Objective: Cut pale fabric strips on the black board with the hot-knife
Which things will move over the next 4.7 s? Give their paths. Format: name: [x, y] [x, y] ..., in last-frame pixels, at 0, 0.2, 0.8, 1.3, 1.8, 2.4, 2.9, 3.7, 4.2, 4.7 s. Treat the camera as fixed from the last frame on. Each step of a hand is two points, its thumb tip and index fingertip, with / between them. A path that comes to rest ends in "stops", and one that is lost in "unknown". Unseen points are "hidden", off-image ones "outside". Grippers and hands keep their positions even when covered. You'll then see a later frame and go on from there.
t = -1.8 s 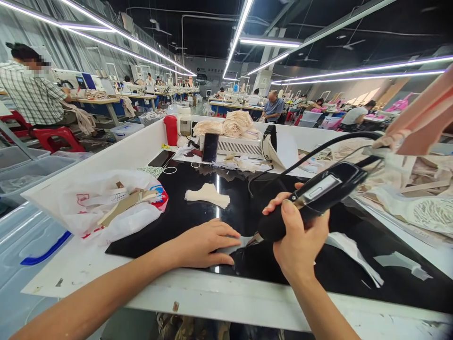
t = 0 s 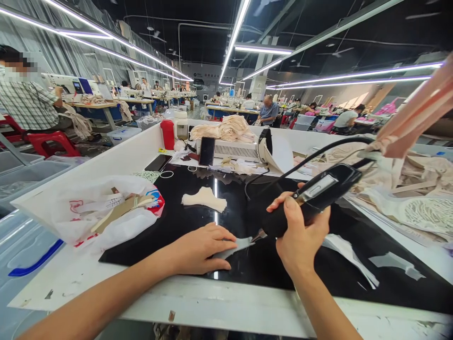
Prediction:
black corded hot-knife: [315, 196] [316, 197] [306, 186] [314, 195] stops
sheer pale fabric piece: [236, 246] [237, 245] [229, 246] [226, 247] [214, 220] [206, 198] [205, 197] [218, 205] [204, 199] [204, 199]
left hand: [230, 271]/[240, 251] [230, 272]/[240, 250] [221, 240]/[225, 231] [223, 238]/[223, 239] [214, 217]/[215, 210] [200, 192]/[200, 194] [201, 196]/[200, 198] [220, 209]/[218, 210] [278, 276]/[266, 274] [281, 276]/[276, 271]
right hand: [283, 195]/[299, 186] [286, 196]/[303, 186] [289, 197]/[293, 193] [261, 219]/[262, 205] [227, 219]/[231, 225] [213, 191]/[211, 194] [213, 196]/[211, 200] unknown

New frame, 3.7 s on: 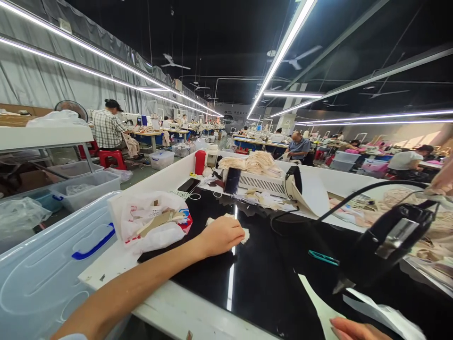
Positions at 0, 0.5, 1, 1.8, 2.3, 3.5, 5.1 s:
sheer pale fabric piece: [243, 234] [229, 224] stops
sheer pale fabric piece: [326, 314] [326, 314] [326, 314] [326, 314] [331, 318] [333, 319] hidden
left hand: [245, 238]/[241, 239] [310, 338]/[295, 332] outside/[309, 334] [310, 335]/[308, 333] outside outside [320, 338]/[326, 333]

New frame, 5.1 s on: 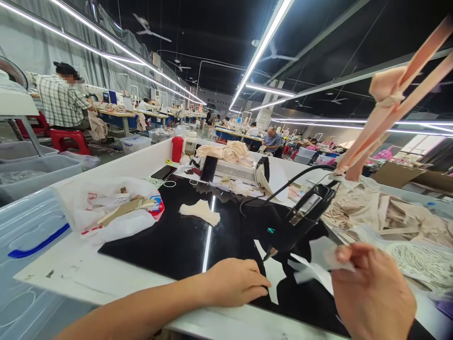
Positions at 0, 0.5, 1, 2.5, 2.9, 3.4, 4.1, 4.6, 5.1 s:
sheer pale fabric piece: hidden [256, 288] [228, 276] [204, 261] stops
small sheer fabric strip: hidden hidden hidden hidden hidden [313, 265] [340, 269] [370, 279] [252, 303]
left hand: [266, 294]/[272, 289] [258, 265]/[256, 273] [226, 259]/[222, 261] [208, 237]/[209, 236] [205, 234]/[205, 234] [205, 234]/[204, 235] [205, 236]/[203, 234] [233, 252]/[235, 257] [253, 322]/[246, 306]

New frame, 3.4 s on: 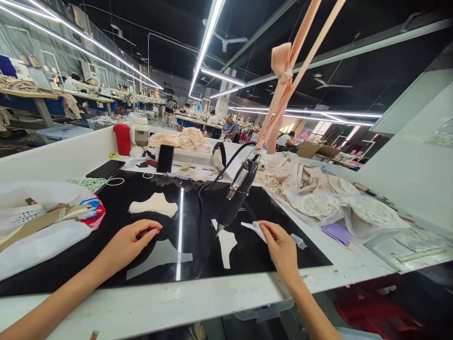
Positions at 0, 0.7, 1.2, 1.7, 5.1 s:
small sheer fabric strip: [256, 229] [274, 226] [288, 227] [202, 281] hidden
left hand: [159, 230]/[161, 231] [160, 232]/[160, 230] [187, 240]/[191, 243] [201, 299]/[199, 285] [165, 317]/[167, 281]
right hand: [263, 226]/[259, 226] [277, 219]/[274, 221] [299, 221]/[294, 224] [204, 276]/[199, 287] unknown

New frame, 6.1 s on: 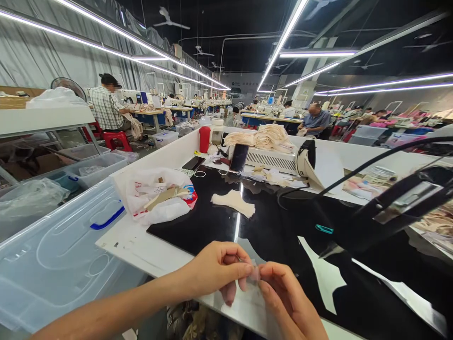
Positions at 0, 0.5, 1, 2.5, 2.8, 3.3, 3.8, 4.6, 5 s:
black corded hot-knife: [396, 210] [396, 210] [396, 210] [396, 210] [396, 210] [396, 210] [382, 212] [305, 194] [303, 194]
sheer pale fabric piece: [249, 249] [245, 252] [244, 253] [246, 254] [246, 252] [253, 255] [260, 265] stops
small sheer fabric strip: [253, 280] [246, 246] [245, 248] [246, 249] [246, 249] [252, 253] [258, 262] stops
left hand: [260, 269]/[250, 274] [241, 246]/[240, 239] [240, 250]/[234, 252] [248, 257]/[244, 258] [250, 259]/[245, 256] [252, 263]/[248, 253] [255, 269]/[246, 263] [255, 272]/[249, 262] [256, 272]/[249, 260]
right hand: [264, 279]/[257, 276] [258, 254]/[250, 249] [253, 251]/[247, 249] [253, 250]/[246, 247] [253, 250]/[246, 247] [270, 255]/[263, 244] [371, 209]/[369, 198] [279, 201]/[298, 195] [278, 199]/[297, 194]

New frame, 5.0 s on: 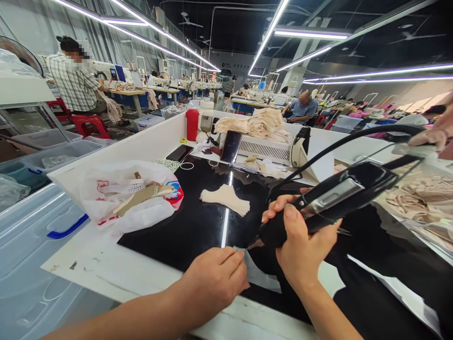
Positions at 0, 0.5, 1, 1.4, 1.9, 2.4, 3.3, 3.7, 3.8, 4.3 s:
black corded hot-knife: [327, 202] [321, 202] [312, 201] [340, 199] [403, 239] [436, 250] [438, 247] [416, 248] [419, 250] [428, 261]
small sheer fabric strip: [254, 269] [253, 269] [253, 269] [253, 270] [255, 270] [262, 275] [257, 270] [257, 270] [257, 270] [259, 273]
left hand: [251, 283]/[243, 267] [251, 282]/[243, 268] [251, 281]/[243, 269] [251, 284]/[245, 269] [251, 287]/[248, 269] [258, 289]/[256, 273] [268, 296]/[269, 282] stops
right hand: [284, 202]/[306, 195] [279, 203]/[297, 194] [272, 202]/[288, 192] [290, 206]/[315, 195] [331, 233]/[352, 217] [349, 241]/[370, 225] [350, 236]/[372, 230] [339, 238]/[362, 228] [338, 238]/[360, 230] [344, 246]/[366, 235]

